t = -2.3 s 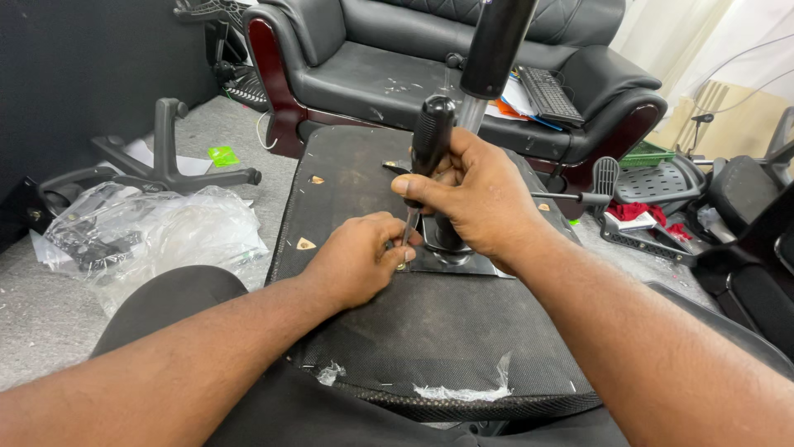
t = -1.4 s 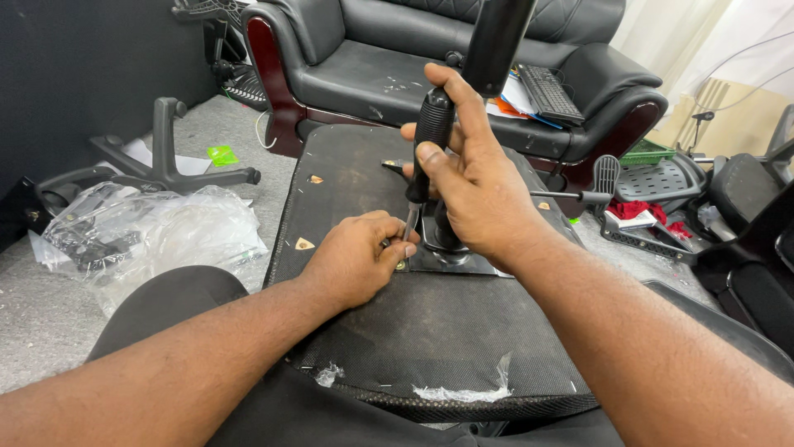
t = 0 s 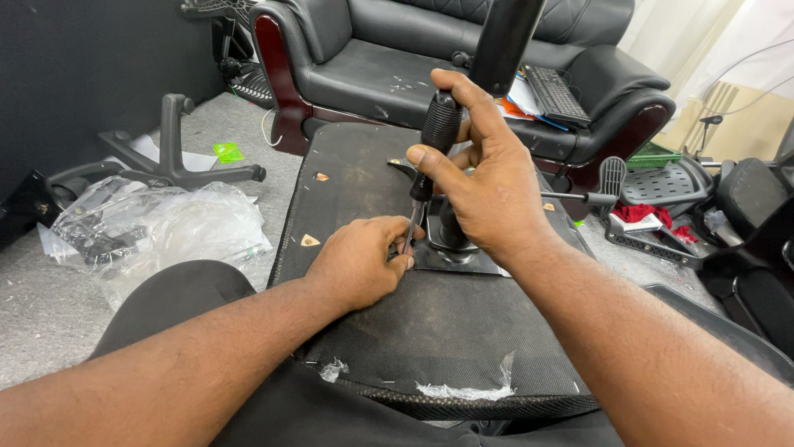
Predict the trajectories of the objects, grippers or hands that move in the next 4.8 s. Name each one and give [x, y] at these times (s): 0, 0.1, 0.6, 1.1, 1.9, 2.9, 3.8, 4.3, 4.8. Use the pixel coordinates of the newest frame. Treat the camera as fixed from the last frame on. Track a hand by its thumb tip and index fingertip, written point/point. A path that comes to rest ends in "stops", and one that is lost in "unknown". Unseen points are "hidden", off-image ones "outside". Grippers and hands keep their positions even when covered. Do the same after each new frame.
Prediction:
left hand: [408, 261]/[414, 238] [408, 261]/[414, 239] [406, 259]/[415, 237] [406, 259]/[414, 238] [405, 261]/[415, 241] [407, 261]/[403, 255] [407, 262]/[416, 247] stops
right hand: [416, 158]/[438, 74] [422, 143]/[442, 58] [428, 143]/[441, 59] [427, 158]/[435, 74] [418, 141]/[418, 80] [423, 142]/[422, 87] [420, 146]/[428, 85] [426, 160]/[442, 77] [423, 163]/[432, 71]

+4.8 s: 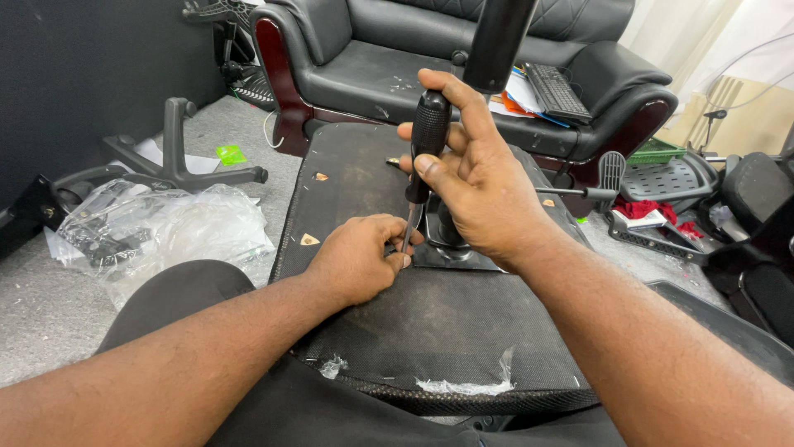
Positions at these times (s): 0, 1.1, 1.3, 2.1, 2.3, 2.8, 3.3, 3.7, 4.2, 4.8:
black-handled screwdriver: [422, 165] [432, 161] [434, 158] [501, 152] [527, 162] [574, 179] [548, 209] [528, 283] stops
brass bolt: [402, 262] [376, 247] stops
brass bolt: hidden hidden hidden [434, 242] [463, 255] [472, 257] [481, 259] [486, 263] [484, 259] [484, 266]
brass washer: hidden hidden hidden [434, 242] [463, 255] hidden hidden hidden hidden hidden
left hand: [407, 260]/[416, 246] [371, 229]/[378, 218] [368, 231]/[370, 225] [449, 257]/[440, 243] [467, 262]/[471, 253] [479, 256]/[480, 265] [476, 255]/[475, 259] [480, 254]/[476, 255] [483, 265]/[474, 262] [484, 262]/[472, 264]
right hand: [421, 162]/[429, 71] [428, 149]/[457, 71] [426, 153]/[454, 74] [492, 132]/[539, 66] [520, 142]/[569, 84] [574, 151]/[630, 105] [545, 170]/[565, 148] [490, 246]/[495, 234] [493, 247]/[495, 251] [487, 229]/[489, 248]

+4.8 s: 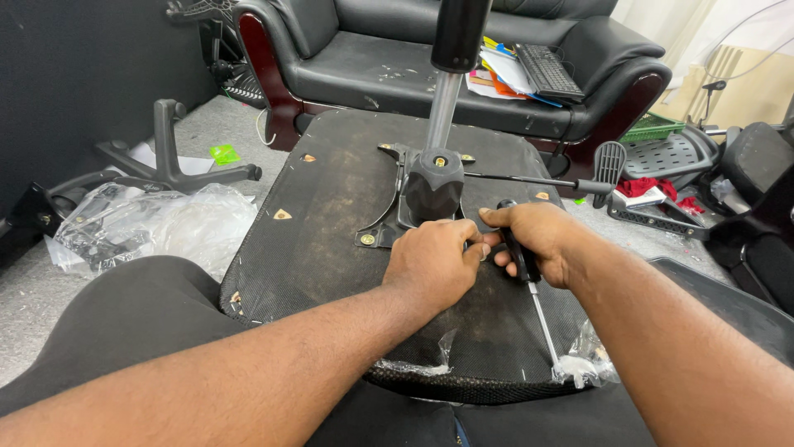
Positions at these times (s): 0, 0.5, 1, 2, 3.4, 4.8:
black-handled screwdriver: [526, 271] [532, 273] [538, 244] [544, 148] [524, 150] [524, 147]
right hand: [485, 214]/[487, 233] [496, 216]/[495, 228] [524, 162]/[515, 189] [587, 67]/[568, 63] [556, 75]/[523, 63] [513, 123]/[547, 56]

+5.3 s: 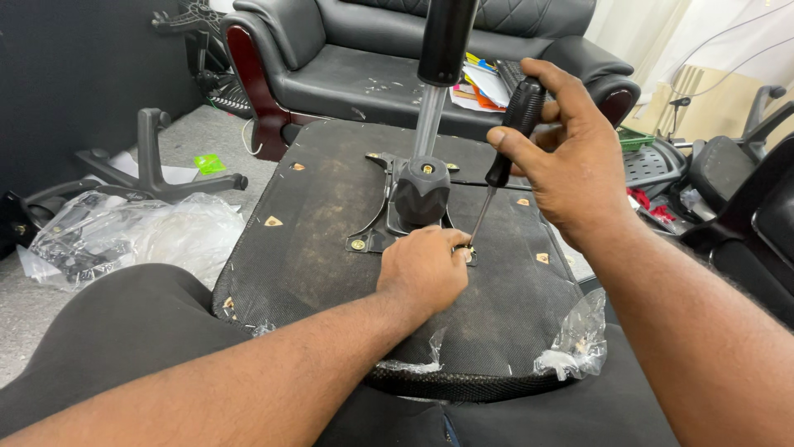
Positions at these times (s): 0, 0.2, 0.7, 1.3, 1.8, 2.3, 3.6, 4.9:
black-handled screwdriver: [505, 156] [500, 156] [492, 157] [500, 162] [503, 162] [515, 154] [533, 180] [491, 102]
left hand: [465, 252]/[464, 243] [464, 251]/[462, 246] [467, 246]/[464, 251] [475, 257]/[468, 248] [474, 259]/[462, 252] [470, 259]/[456, 256] [461, 250]/[451, 250] [450, 249]/[444, 247]
right hand: [497, 141]/[528, 66] [499, 147]/[521, 62] [495, 154]/[514, 66] [500, 151]/[503, 118] [498, 157]/[509, 115] [514, 143]/[530, 112] [531, 158]/[549, 141] [491, 98]/[517, 57]

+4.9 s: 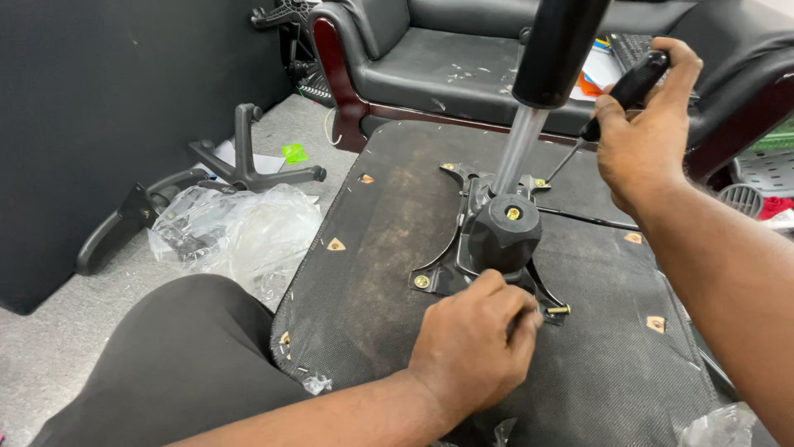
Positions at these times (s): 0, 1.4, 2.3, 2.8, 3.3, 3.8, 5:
black-handled screwdriver: [605, 114] [585, 103] [582, 104] [594, 101] [646, 100] [591, 185] [622, 188]
left hand: [537, 319]/[529, 313] [545, 263]/[504, 195] [539, 269]/[494, 195] [538, 267]/[495, 192] [561, 268]/[490, 194] [548, 264]/[513, 219] [549, 281]/[506, 231]
right hand: [607, 108]/[654, 55] [584, 68]/[615, 40] [628, 6]/[624, 61] [664, 20]/[620, 38] outside/[694, 24] [563, 211]/[561, 201] [581, 199]/[591, 197]

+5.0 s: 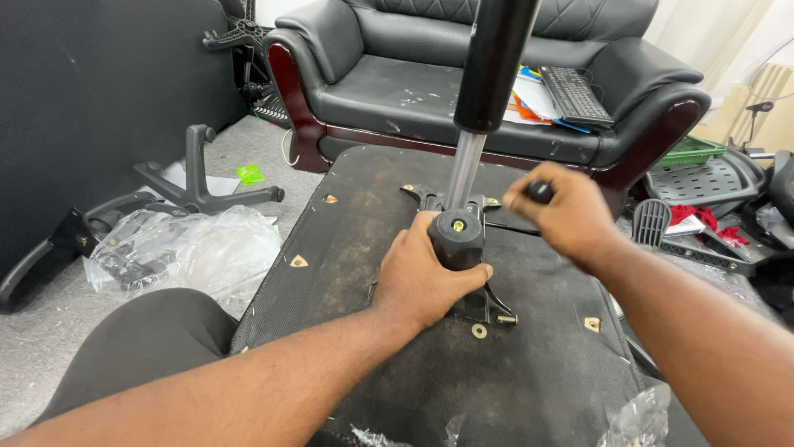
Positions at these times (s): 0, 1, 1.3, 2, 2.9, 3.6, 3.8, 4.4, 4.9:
black-handled screwdriver: [541, 192] [524, 311] [537, 324] [500, 275] [484, 277] [570, 269] [586, 162] [463, 115] [430, 106]
brass bolt: [506, 319] [505, 311] [493, 305] [464, 288] [449, 286] [406, 248] [388, 257] hidden hidden
brass washer: [479, 330] hidden hidden [459, 289] [445, 287] [405, 248] [389, 260] hidden hidden
left hand: [485, 272]/[448, 232] [479, 344]/[474, 344] [478, 345]/[470, 340] [461, 306]/[464, 301] [445, 308]/[460, 300] [376, 250]/[383, 261] [360, 208]/[364, 247] [399, 211]/[388, 202] [395, 186]/[392, 180]
right hand: [510, 203]/[519, 201] [510, 325]/[514, 304] [507, 331]/[516, 313] [474, 305]/[472, 304] [442, 298]/[457, 304] [516, 196]/[529, 208] [596, 71]/[595, 115] [481, 51]/[490, 55] [442, 59]/[432, 68]

